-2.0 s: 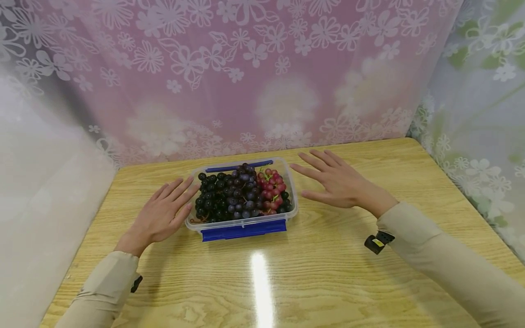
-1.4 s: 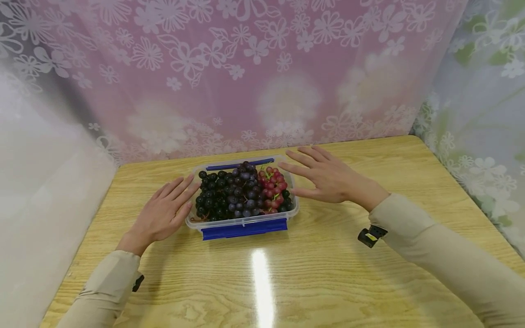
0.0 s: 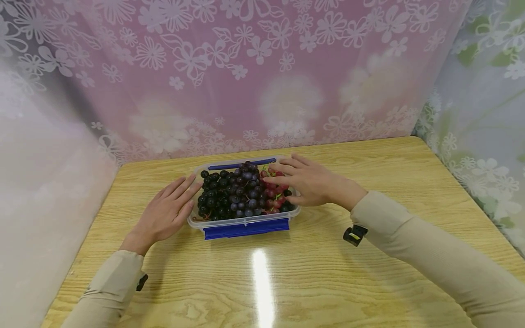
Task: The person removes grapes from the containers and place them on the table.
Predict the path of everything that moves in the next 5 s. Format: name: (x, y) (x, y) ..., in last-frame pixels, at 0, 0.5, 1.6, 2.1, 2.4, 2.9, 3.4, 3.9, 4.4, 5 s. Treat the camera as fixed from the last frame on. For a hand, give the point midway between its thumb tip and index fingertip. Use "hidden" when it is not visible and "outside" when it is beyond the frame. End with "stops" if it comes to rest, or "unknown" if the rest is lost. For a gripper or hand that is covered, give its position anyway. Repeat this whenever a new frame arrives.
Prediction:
light red grape bunch: (275, 190) (275, 190) (275, 193) (276, 192) (276, 192) (282, 188) (305, 175) (319, 178) (327, 182) (317, 190)
right hand: (281, 189) (282, 192) (282, 191) (283, 193) (282, 188) (287, 179) (307, 169) (319, 169) (327, 174) (317, 181)

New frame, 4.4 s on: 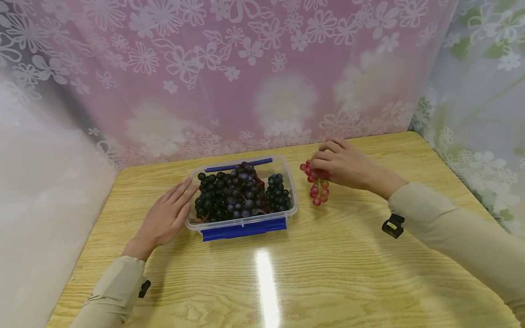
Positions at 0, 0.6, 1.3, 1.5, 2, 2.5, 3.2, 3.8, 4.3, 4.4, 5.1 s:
light red grape bunch: (317, 181) (308, 189) (304, 197) (304, 197) (306, 199) (307, 205) stops
right hand: (322, 172) (313, 180) (307, 188) (307, 188) (309, 191) (309, 182) (293, 176) (271, 176) (258, 177) (257, 177) (251, 179)

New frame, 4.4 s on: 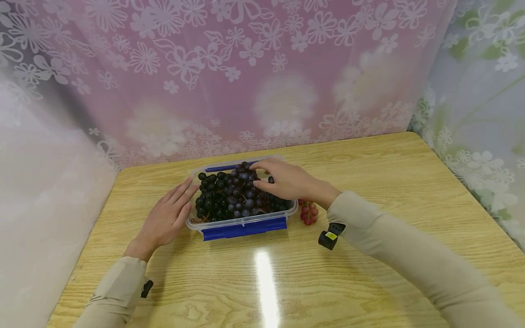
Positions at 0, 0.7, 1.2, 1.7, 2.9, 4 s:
right hand: (258, 176) (251, 179) (249, 179) (247, 181) (248, 181) (252, 177)

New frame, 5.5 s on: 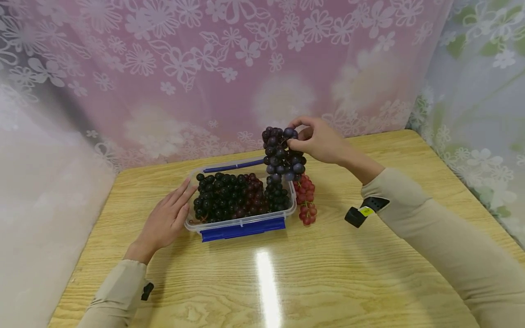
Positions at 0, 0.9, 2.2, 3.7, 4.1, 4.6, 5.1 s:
dark purple grape bunch: (284, 154) (332, 171) (326, 186) stops
right hand: (293, 139) (332, 153) (327, 177) (320, 164) (296, 166) (272, 180) (261, 194)

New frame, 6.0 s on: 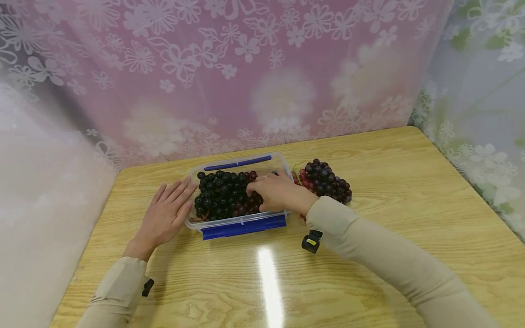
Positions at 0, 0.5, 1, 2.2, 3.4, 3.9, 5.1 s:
dark red grape bunch: (251, 198) (251, 197) (251, 196) (248, 182) (261, 165) (289, 148) (352, 150)
right hand: (258, 204) (259, 202) (258, 201) (259, 175) (271, 154) (304, 137) (363, 140)

